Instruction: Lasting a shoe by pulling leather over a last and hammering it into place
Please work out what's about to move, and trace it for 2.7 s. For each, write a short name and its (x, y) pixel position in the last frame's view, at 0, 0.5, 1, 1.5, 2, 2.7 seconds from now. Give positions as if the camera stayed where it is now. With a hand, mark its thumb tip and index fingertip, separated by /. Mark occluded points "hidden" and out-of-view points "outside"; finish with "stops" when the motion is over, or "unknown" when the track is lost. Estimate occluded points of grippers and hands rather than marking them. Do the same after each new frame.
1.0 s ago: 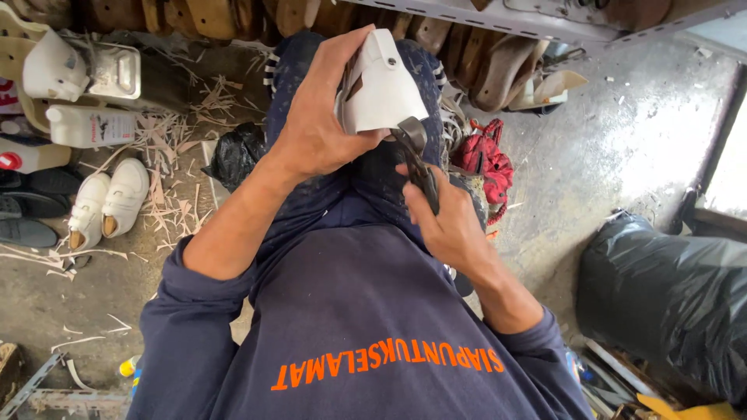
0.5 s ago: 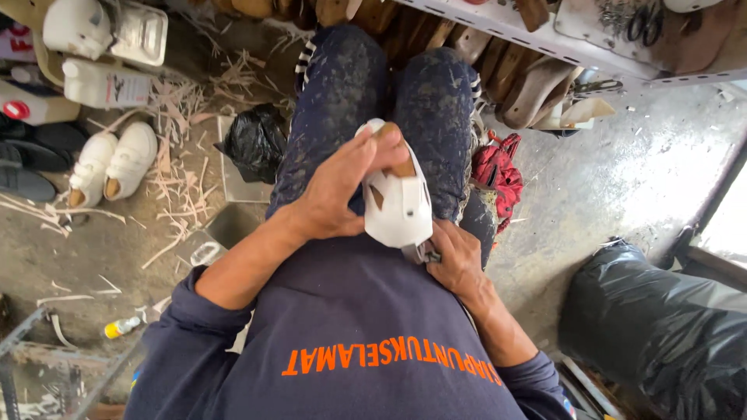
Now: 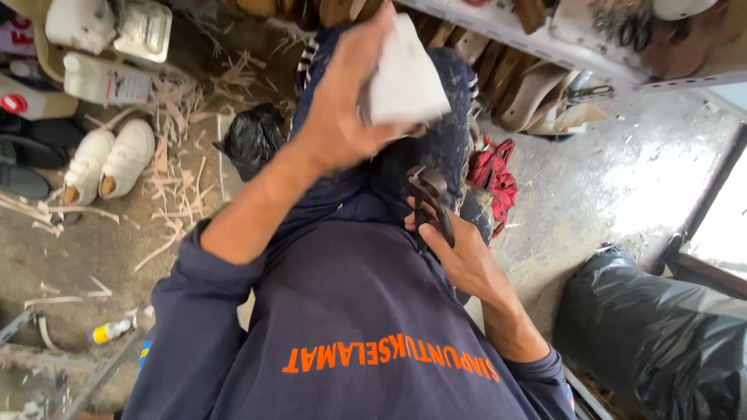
white leather shoe on a wooden last: (404, 77) (412, 103) (419, 102) (405, 84) (402, 89) (410, 95)
dark metal lasting pliers: (432, 203) (433, 163) (440, 154) (422, 133) (421, 131) (428, 156)
left hand: (416, 133)/(391, 35) (449, 34)/(438, 43) (455, 35)/(452, 83) (434, 27)/(434, 58) (430, 43)/(426, 58) (437, 44)/(433, 41)
right hand: (425, 223)/(412, 202) (425, 193)/(418, 169) (432, 183)/(418, 172) (414, 147)/(402, 141) (414, 153)/(405, 148) (418, 172)/(404, 174)

